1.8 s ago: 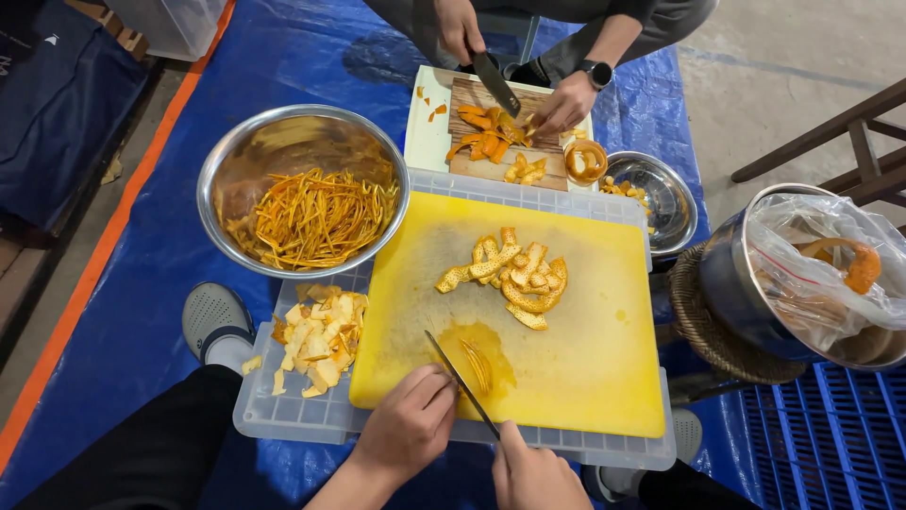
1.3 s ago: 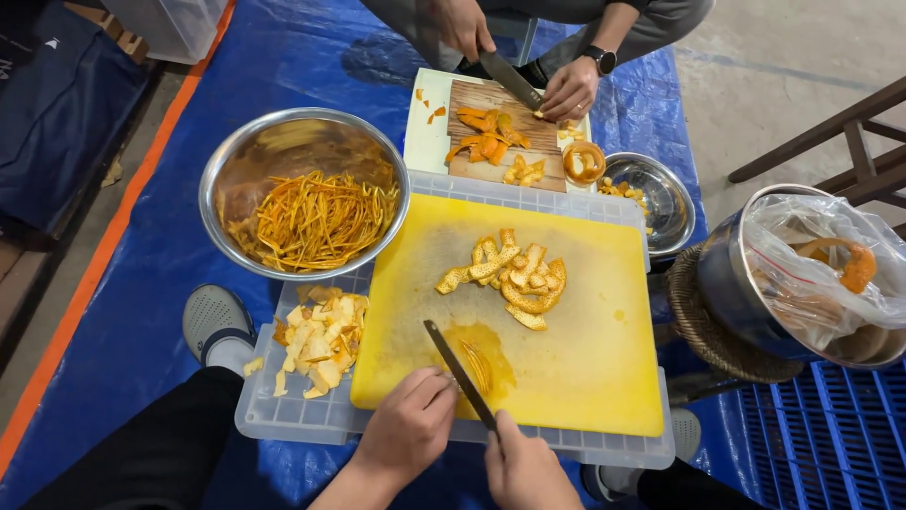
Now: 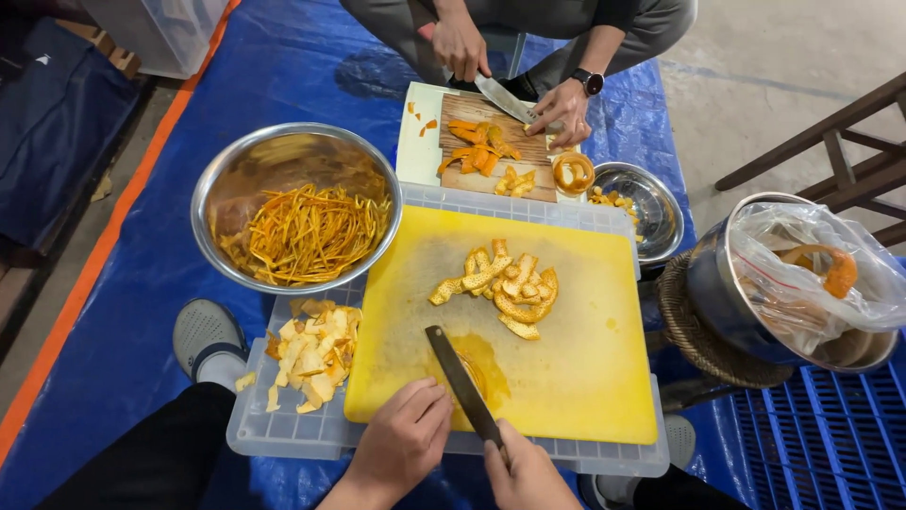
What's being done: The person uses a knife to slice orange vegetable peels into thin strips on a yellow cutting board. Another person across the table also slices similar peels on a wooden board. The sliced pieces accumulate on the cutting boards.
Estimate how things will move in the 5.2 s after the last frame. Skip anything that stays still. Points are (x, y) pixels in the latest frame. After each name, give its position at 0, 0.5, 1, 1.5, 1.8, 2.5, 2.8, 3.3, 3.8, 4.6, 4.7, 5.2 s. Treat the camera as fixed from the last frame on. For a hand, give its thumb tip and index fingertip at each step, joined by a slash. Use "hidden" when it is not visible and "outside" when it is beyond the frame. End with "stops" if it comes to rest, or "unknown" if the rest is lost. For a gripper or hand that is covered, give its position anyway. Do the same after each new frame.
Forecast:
left hand: (452, 406)/(455, 395) (455, 406)/(455, 396) (454, 405)/(458, 391) (453, 406)/(454, 397) (452, 405)/(452, 397) (455, 409)/(454, 399) (454, 407)/(454, 398) (452, 408)/(451, 398) (438, 414)/(450, 399) stops
right hand: (486, 445)/(482, 442) (490, 458)/(504, 462) (502, 480)/(507, 466) (496, 447)/(501, 454) (486, 456)/(501, 459) (480, 452)/(491, 445) (484, 447)/(497, 456) (484, 460)/(492, 438) (476, 444)/(487, 449) (481, 456)/(488, 430) (484, 460)/(496, 441) (474, 442)/(485, 447)

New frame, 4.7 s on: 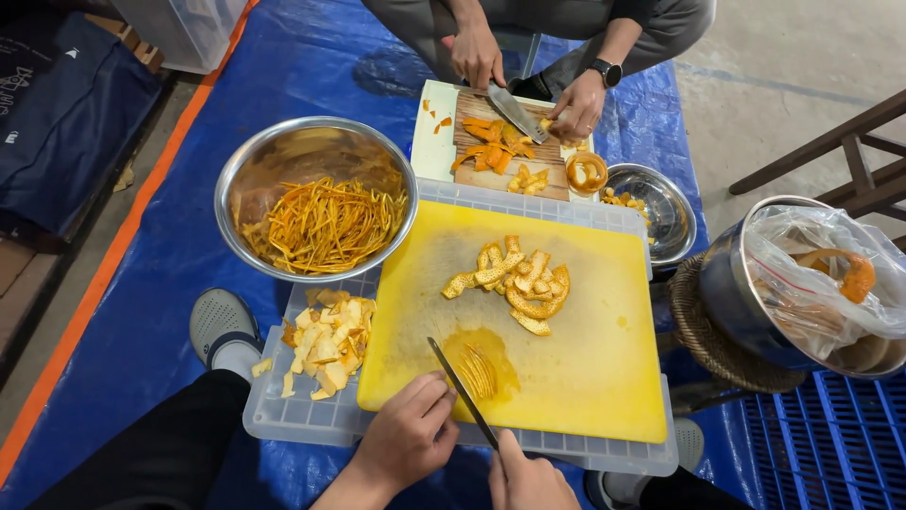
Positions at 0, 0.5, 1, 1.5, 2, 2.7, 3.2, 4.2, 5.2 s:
kitchen knife with wooden handle: (474, 411) (472, 397) (509, 387) (501, 390) (499, 390) (504, 390) (506, 406) (494, 428) (494, 407)
orange peel cut into thin strips: (474, 374) (472, 375) (465, 375) (469, 380) (468, 382) (469, 383) (461, 386) (463, 372) (455, 347)
left hand: (447, 410)/(457, 396) (443, 412)/(455, 395) (458, 394)/(455, 395) (469, 395)/(470, 361) (461, 393)/(467, 364) (459, 395)/(467, 368) (448, 358)/(451, 352) (464, 356)/(453, 338) (466, 352)/(453, 336)
right hand: (490, 458)/(502, 440) (480, 440)/(491, 445) (512, 434)/(529, 443) (514, 429)/(535, 439) (517, 430)/(535, 435) (517, 428)/(534, 438) (528, 457)/(552, 456) (517, 471)/(527, 446) (506, 443)/(504, 400)

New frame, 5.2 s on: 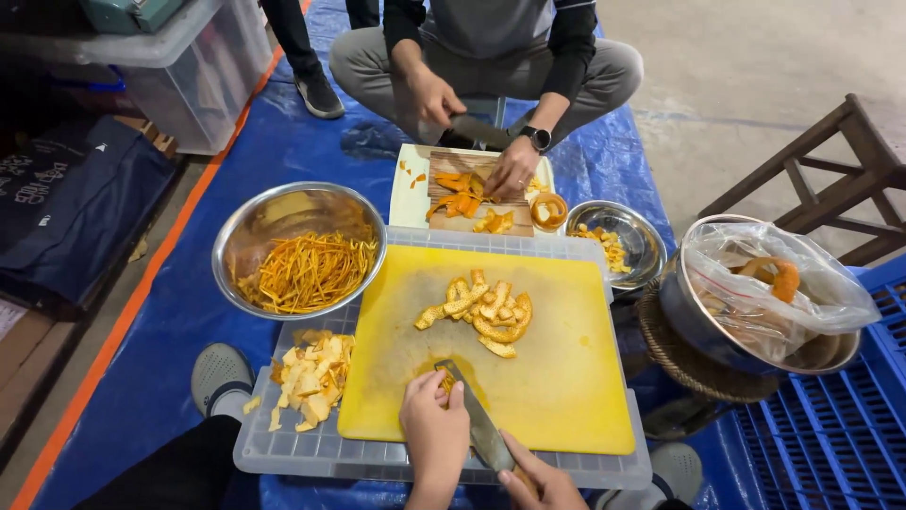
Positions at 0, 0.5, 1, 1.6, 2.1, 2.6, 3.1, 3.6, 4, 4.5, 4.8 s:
kitchen knife with wooden handle: (488, 439) (400, 346) (560, 312) (617, 327) (553, 370) (478, 421) (470, 424) (478, 428) (475, 426) (472, 432) (478, 438)
orange peel cut into thin strips: (447, 382) (364, 265) hidden hidden hidden hidden hidden hidden hidden hidden hidden
long piece of orange peel: hidden hidden hidden (453, 297) (429, 393) (437, 404) (447, 403) stops
left hand: (456, 385)/(444, 372) (373, 273)/(364, 264) (318, 261)/(327, 244) (448, 319)/(452, 323) (433, 394)/(424, 381) (432, 426)/(434, 408) (463, 422)/(458, 396) (459, 419)/(449, 400) (459, 419)/(447, 394) stops
right hand: (501, 473)/(499, 432) (403, 378)/(394, 325) (561, 350)/(560, 288) (619, 372)/(624, 317) (571, 427)/(567, 370) (507, 482)/(497, 425) (503, 492)/(493, 439) (505, 488)/(501, 441) (497, 486)/(498, 440) (496, 490)/(501, 446) (501, 498)/(508, 465)

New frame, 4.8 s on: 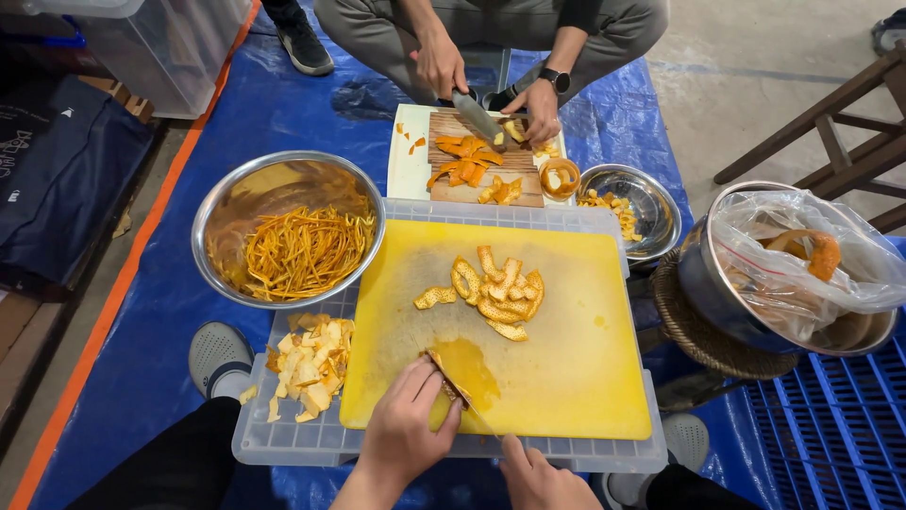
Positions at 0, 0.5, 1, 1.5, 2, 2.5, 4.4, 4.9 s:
kitchen knife with wooden handle: (477, 412) (463, 397) (479, 405) (501, 390) (542, 380) (542, 378) (536, 365) (543, 365)
long piece of orange peel: (447, 381) (446, 386) (446, 382) (444, 385) (427, 363) (457, 404) (480, 410) (480, 410)
left hand: (460, 399)/(445, 372) (459, 401)/(446, 383) (458, 399)/(442, 380) (455, 394)/(444, 382) (468, 384)/(466, 383) (443, 376)/(447, 396) unknown
right hand: (501, 471)/(507, 438) (493, 456)/(494, 438) (498, 454)/(516, 458) (523, 445)/(535, 435) (548, 423)/(559, 394) (557, 429)/(568, 401) (542, 410)/(549, 398) (547, 409)/(554, 405)

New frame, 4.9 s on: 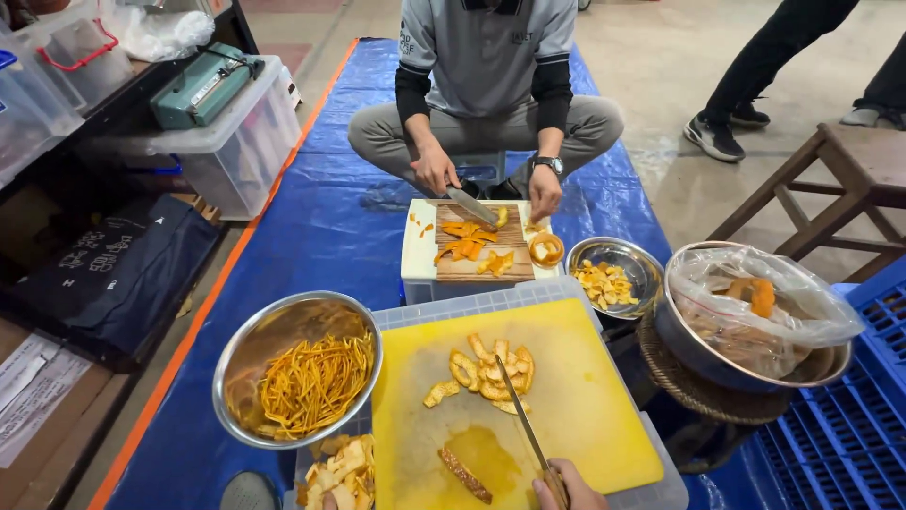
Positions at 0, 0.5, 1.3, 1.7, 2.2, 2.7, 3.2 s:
kitchen knife with wooden handle: (529, 432) (521, 425) (504, 438) (467, 471) (466, 462) (464, 456) (468, 468)
long piece of orange peel: (464, 475) (464, 475) (464, 475) (436, 438) (436, 425) (439, 428) (439, 433)
right hand: (534, 475)/(543, 472) (525, 474)/(539, 466) (522, 496)/(530, 468) outside/(490, 488) outside/(488, 477) outside/(483, 471) outside/(490, 486)

